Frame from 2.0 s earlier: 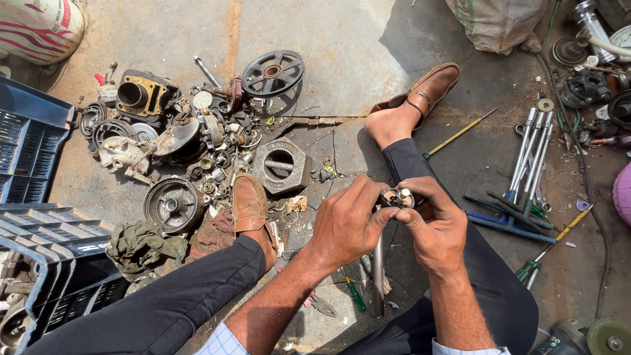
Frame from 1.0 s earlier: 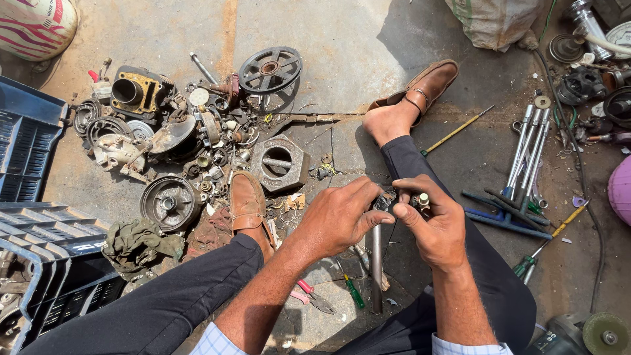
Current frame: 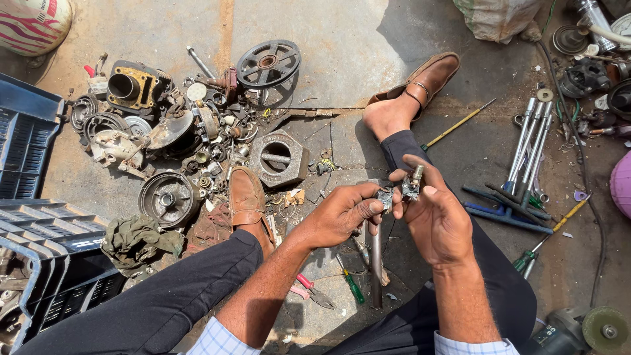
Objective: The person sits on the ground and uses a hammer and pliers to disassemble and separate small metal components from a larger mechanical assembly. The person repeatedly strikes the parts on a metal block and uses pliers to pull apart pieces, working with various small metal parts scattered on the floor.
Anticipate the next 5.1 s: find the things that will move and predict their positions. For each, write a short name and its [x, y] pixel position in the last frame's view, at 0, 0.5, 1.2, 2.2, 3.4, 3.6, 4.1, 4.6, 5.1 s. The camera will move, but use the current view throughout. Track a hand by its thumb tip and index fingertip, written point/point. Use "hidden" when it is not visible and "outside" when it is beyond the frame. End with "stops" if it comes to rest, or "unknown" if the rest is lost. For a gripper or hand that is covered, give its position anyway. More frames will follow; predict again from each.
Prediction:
small metal valve assembly: [413, 183] [415, 179] [390, 186] [395, 188] [337, 205] [331, 196] [340, 195] [375, 187] [396, 213]
small grey metal fragment: [385, 199] [366, 186] hidden hidden hidden [354, 204] stops
left hand: [383, 203]/[392, 208] [366, 195]/[367, 192] [385, 189]/[381, 177] [392, 197]/[389, 182] [349, 213]/[347, 203] [332, 202]/[326, 189] [343, 200]/[343, 188] [367, 201]/[365, 180] [397, 230]/[389, 191]
right hand: [428, 191]/[406, 160] [422, 191]/[412, 160] [395, 195]/[393, 176] [405, 195]/[405, 180] [406, 185]/[407, 172] [408, 184]/[408, 171] [384, 186]/[386, 173] [376, 198]/[383, 181] [400, 235]/[417, 214]

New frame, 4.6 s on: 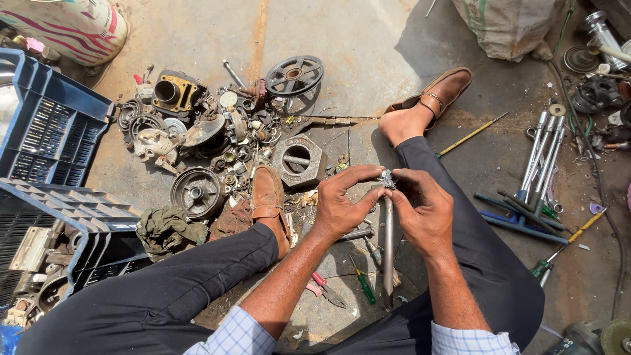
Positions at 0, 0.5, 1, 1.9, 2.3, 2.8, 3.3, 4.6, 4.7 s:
small metal valve assembly: [387, 178] [406, 196] [399, 184] [311, 160] [293, 171] [291, 182] [357, 194] [361, 187] [363, 185]
red-handled pliers: [324, 290] [324, 290] [324, 290] [324, 290] [324, 290] [324, 290] [324, 290] [314, 251] [312, 240]
left hand: [380, 191]/[379, 171] [406, 213]/[400, 178] [397, 199]/[405, 165] [300, 175]/[319, 151] [281, 177]/[311, 165] [283, 189]/[310, 168] [306, 245]/[301, 232] [320, 259]/[322, 259] [317, 248]/[319, 251]
right hand: [389, 189]/[396, 172] [409, 217]/[425, 196] [408, 196]/[411, 177] [316, 171]/[321, 154] [290, 185]/[299, 153] [294, 196]/[296, 177] [360, 203]/[364, 188] [360, 196]/[363, 181] [363, 192]/[364, 178]

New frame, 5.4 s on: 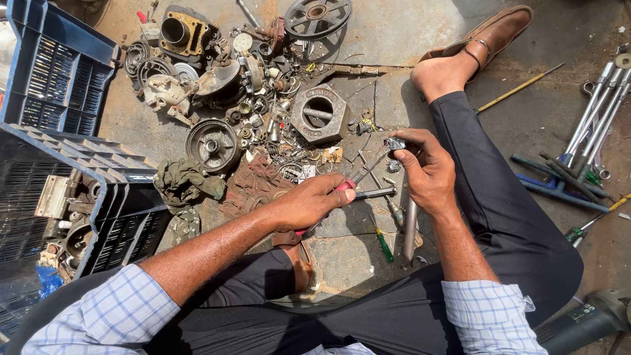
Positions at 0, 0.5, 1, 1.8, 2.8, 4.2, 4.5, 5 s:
left hand: [355, 194]/[344, 202] [354, 191]/[343, 202] [355, 199]/[340, 205] [357, 198]/[348, 184] [362, 191]/[353, 202] [354, 209]/[349, 192] [347, 209]/[361, 201] [347, 187]/[339, 178]
right hand: [397, 152]/[397, 138] [399, 153]/[398, 139] [396, 156]/[397, 136] [407, 146]/[406, 130] [401, 149]/[406, 132] [395, 150]/[397, 134] [388, 176]/[369, 143] [371, 160]/[367, 147]

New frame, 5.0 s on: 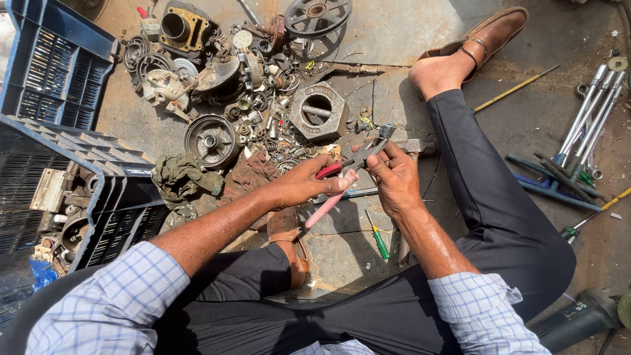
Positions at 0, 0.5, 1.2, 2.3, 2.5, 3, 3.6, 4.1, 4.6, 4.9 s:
small metal valve assembly: [386, 131] [303, 118] [273, 109] [230, 201] [221, 208] [223, 194] [266, 201] [260, 201] stops
red-handled pliers: [345, 171] [281, 154] [264, 153] [225, 237] [218, 242] [217, 236] [255, 237] stops
steel-handled hammer: [404, 242] [404, 242] [388, 176] [244, 160] stops
flat steel chisel: [351, 194] [351, 194] [351, 194] [351, 194] [351, 194] [252, 170] [266, 142] [190, 93] [252, 141] [227, 116]
left hand: [345, 182]/[337, 174] [281, 174]/[275, 153] [273, 170]/[270, 172] [230, 254]/[228, 253] [226, 259]/[226, 261] [221, 255]/[216, 239] [253, 258]/[256, 236] [255, 254]/[251, 245] stops
right hand: [369, 156]/[365, 143] [320, 145]/[333, 130] [407, 183]/[433, 182] [277, 138]/[279, 132] [286, 126]/[288, 120] [342, 203]/[344, 184] [356, 163]/[357, 157] [295, 125]/[298, 123] [329, 160]/[331, 156] [298, 135]/[302, 131]

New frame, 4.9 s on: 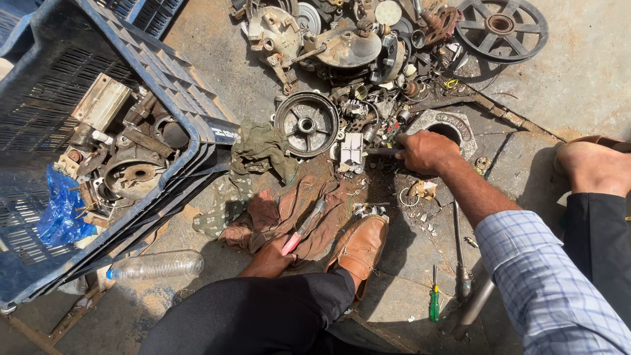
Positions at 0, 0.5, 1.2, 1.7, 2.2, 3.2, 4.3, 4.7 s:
small metal valve assembly: [321, 203] [322, 203] [315, 203] [310, 203] [310, 198] [308, 201] [345, 180] [355, 169]
red-handled pliers: [298, 236] [299, 235] [294, 233] [289, 233] [288, 226] [286, 231] [319, 215] [333, 205]
flat steel chisel: [394, 152] [383, 103] [388, 166] [422, 159] [443, 214] [398, 242] stops
hexagonal iron weight block: [444, 137] [444, 137] [444, 137] [444, 137] [444, 137] [433, 143] [462, 142] [461, 143]
left hand: [296, 257]/[292, 246] [295, 253]/[291, 240] [290, 252]/[290, 236] [284, 250]/[285, 238] [292, 243]/[290, 233] [284, 250]/[280, 227] [319, 240]/[319, 223] [332, 229]/[333, 219]
right hand: [399, 156]/[402, 150] [388, 111]/[402, 116] [390, 149]/[379, 158] [438, 142]/[426, 144] [439, 213]/[426, 221] [401, 178]/[432, 135] [433, 173]/[461, 139] [392, 260]/[408, 251]

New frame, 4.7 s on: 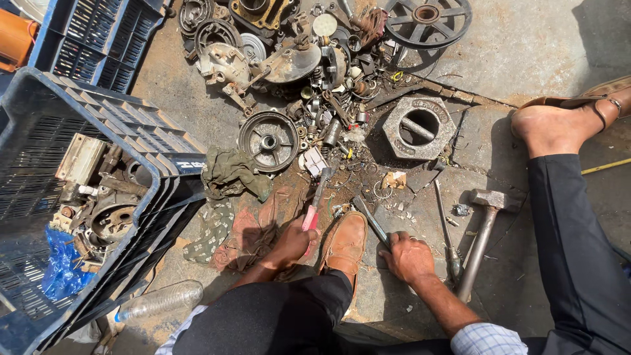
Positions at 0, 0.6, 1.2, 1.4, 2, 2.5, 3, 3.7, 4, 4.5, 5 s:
small metal valve assembly: [326, 173] [322, 163] [317, 170] [317, 172] [352, 156] [383, 133] [385, 132] [397, 134] stops
red-handled pliers: [313, 211] [313, 203] [307, 212] [306, 212] [327, 193] [355, 162] [355, 161] [364, 158] stops
steel-handled hammer: [480, 243] [480, 243] [480, 243] [480, 243] [480, 243] [480, 243] [479, 246] [470, 237] [424, 175] [444, 166] [447, 162]
flat steel chisel: [382, 236] [356, 189] [369, 172] [355, 173] [397, 231] [399, 253] [405, 262] stops
left hand: [315, 234]/[316, 224] [324, 221]/[322, 226] [312, 229]/[313, 224] [313, 231]/[313, 228] [328, 218]/[323, 212] [355, 188]/[346, 179] [353, 187]/[353, 171] [350, 179]/[358, 163] [355, 182]/[360, 162] [351, 182]/[355, 170] [353, 184]/[349, 175]
right hand: [381, 253]/[396, 241] [359, 200]/[362, 211] [365, 184]/[363, 197] [354, 183]/[353, 196] [396, 240]/[406, 249] [406, 274]/[413, 274] [468, 229]/[499, 239] [452, 232]/[459, 234] [409, 184]/[425, 183] [443, 167]/[437, 179] [445, 162]/[445, 176]

